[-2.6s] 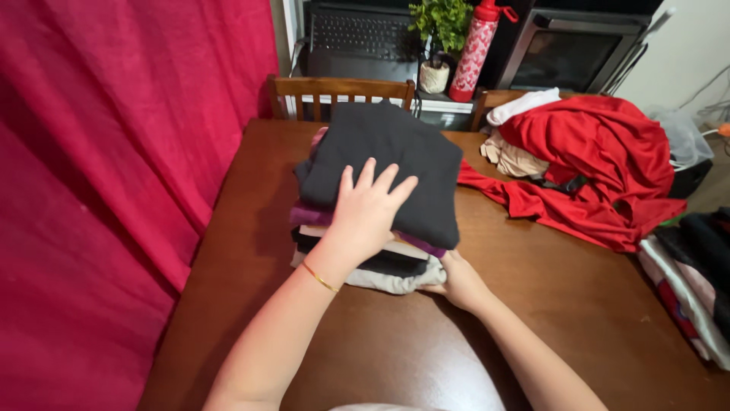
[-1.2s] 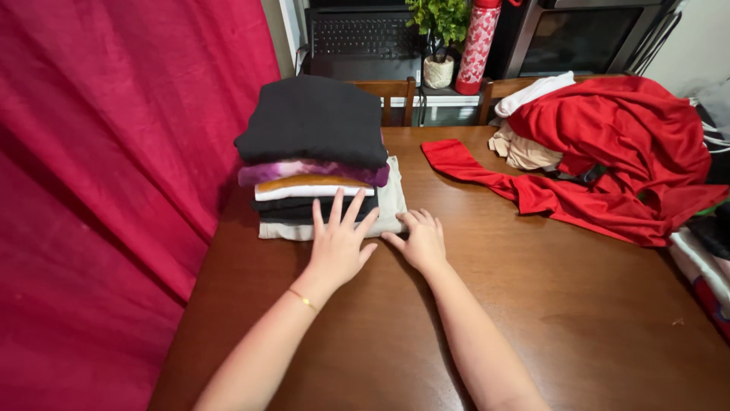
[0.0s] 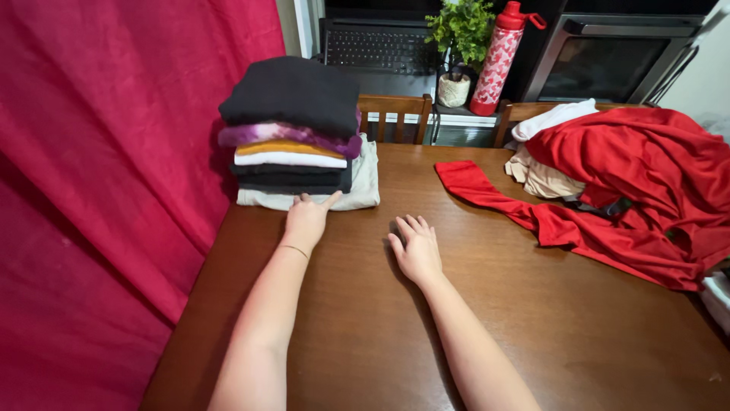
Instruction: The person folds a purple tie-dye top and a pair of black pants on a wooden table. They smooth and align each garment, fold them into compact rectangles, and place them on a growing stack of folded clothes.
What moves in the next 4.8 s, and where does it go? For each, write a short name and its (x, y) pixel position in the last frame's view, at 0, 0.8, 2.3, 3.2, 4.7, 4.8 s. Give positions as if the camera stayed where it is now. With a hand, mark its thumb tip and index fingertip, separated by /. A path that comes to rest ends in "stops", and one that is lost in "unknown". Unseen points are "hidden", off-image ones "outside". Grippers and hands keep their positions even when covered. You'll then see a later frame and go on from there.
red long-sleeve shirt with green patch: (633, 183) (633, 183) (649, 179) (619, 180) (464, 224) (466, 225)
left hand: (314, 207)/(339, 190) (317, 199)/(332, 182) (452, 254)/(453, 229) (392, 227)/(405, 223) (392, 229)/(390, 212) (409, 239)/(417, 233)
right hand: (391, 236)/(399, 218) (393, 236)/(398, 220) (433, 263)/(418, 262) (562, 237)/(576, 216) (536, 233)/(560, 227) (525, 233)/(556, 227)

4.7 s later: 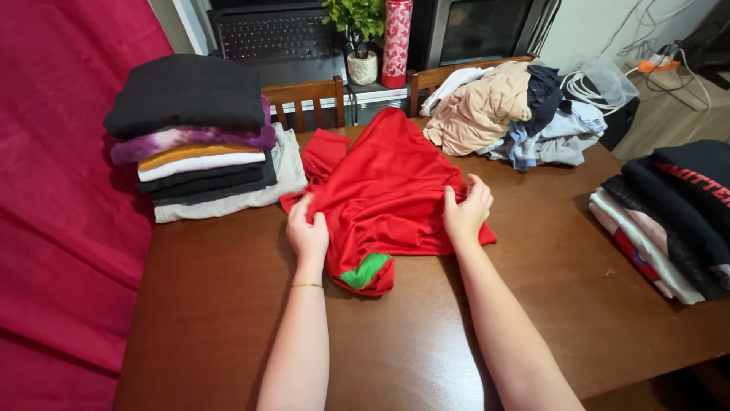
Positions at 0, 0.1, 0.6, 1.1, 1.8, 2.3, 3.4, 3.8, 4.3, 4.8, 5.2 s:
red long-sleeve shirt with green patch: (386, 194) (388, 195) (407, 224) (431, 200) (424, 195) (442, 189) (436, 227) (447, 225) (455, 216) (423, 229) (411, 222)
left hand: (317, 214)/(312, 199) (336, 221)/(343, 213) (435, 284)/(448, 262) (372, 229)/(372, 206) (354, 218)/(349, 209) (379, 252)/(383, 245) (375, 235)/(372, 225) (368, 223)/(364, 236) (364, 221)/(372, 229) (301, 203)/(306, 222) (285, 204)/(292, 215)
right hand: (448, 189)/(466, 178) (440, 190)/(464, 179) (414, 194)/(421, 180) (444, 242)/(427, 218) (450, 208)/(449, 177) (415, 230)/(413, 188) (462, 184)/(468, 179) (403, 222)/(399, 214) (401, 240)/(401, 227) (451, 186)/(453, 183) (444, 198)/(449, 196)

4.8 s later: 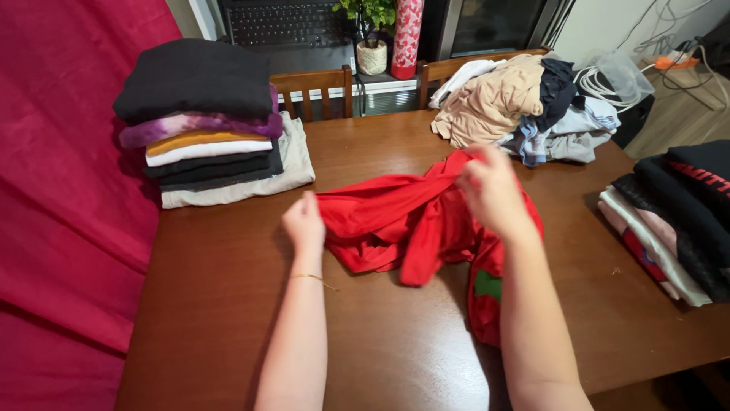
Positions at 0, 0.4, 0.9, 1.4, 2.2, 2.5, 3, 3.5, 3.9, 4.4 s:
red long-sleeve shirt with green patch: (433, 223) (423, 215) (463, 215) (463, 219) (418, 237) (366, 234) (394, 236) (373, 236) (364, 237) (398, 246)
left hand: (310, 192)/(314, 211) (293, 193)/(300, 204) (347, 192)/(352, 200) (382, 198)/(380, 207) (319, 209)/(317, 218) (140, 196)/(154, 207) (396, 249)/(372, 196) (330, 206)/(341, 188) (220, 186)/(222, 165) (293, 191)/(248, 151)
right hand: (463, 181)/(466, 178) (457, 192)/(462, 191) (390, 216)/(398, 191) (379, 240)/(383, 223) (451, 191)/(451, 174) (482, 189)/(481, 175) (422, 214)/(407, 199) (437, 197)/(438, 178) (488, 185)/(487, 165) (474, 179)/(463, 168)

